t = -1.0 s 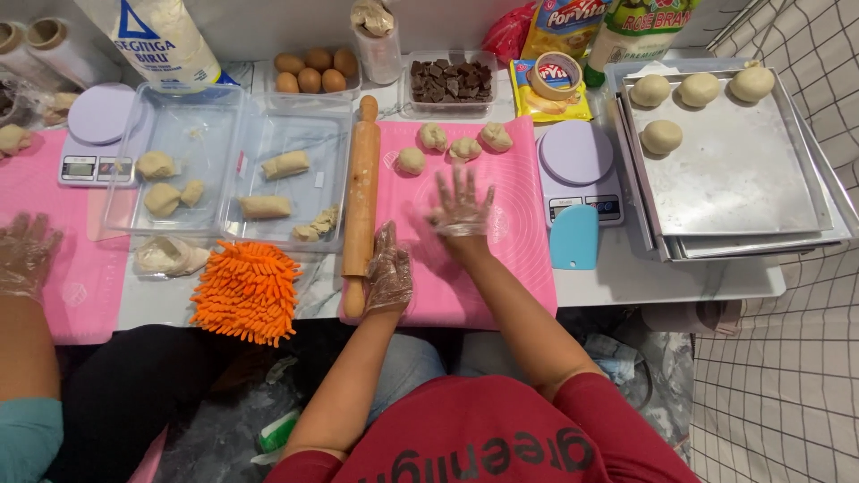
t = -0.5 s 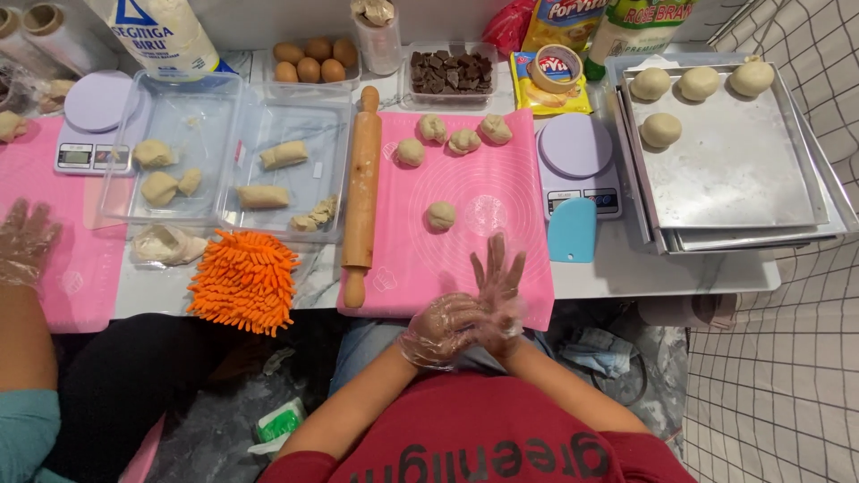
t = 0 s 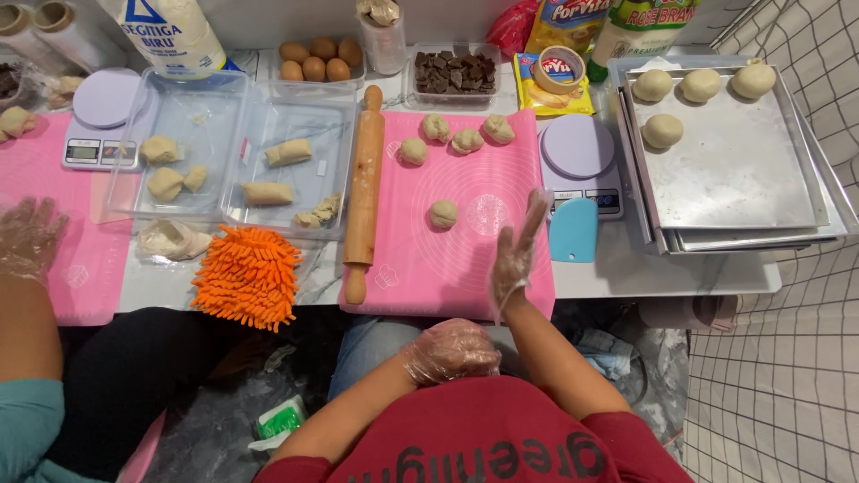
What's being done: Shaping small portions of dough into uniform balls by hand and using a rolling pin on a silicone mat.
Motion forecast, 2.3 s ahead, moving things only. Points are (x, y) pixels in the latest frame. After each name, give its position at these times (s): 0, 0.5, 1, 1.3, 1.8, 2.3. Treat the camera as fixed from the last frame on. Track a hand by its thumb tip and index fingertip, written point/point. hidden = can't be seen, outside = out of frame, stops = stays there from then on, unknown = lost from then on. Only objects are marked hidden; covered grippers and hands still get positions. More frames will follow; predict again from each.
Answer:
left hand: (500, 366)/(501, 355) (404, 242)/(396, 215) (399, 237)/(396, 211) (396, 238)/(390, 209) (390, 237)/(383, 211) (396, 241)/(392, 217)
right hand: (505, 232)/(536, 193) (414, 242)/(407, 220) (442, 213)/(442, 183) (447, 253)/(447, 220) (414, 253)/(417, 221) (423, 220)/(429, 191)

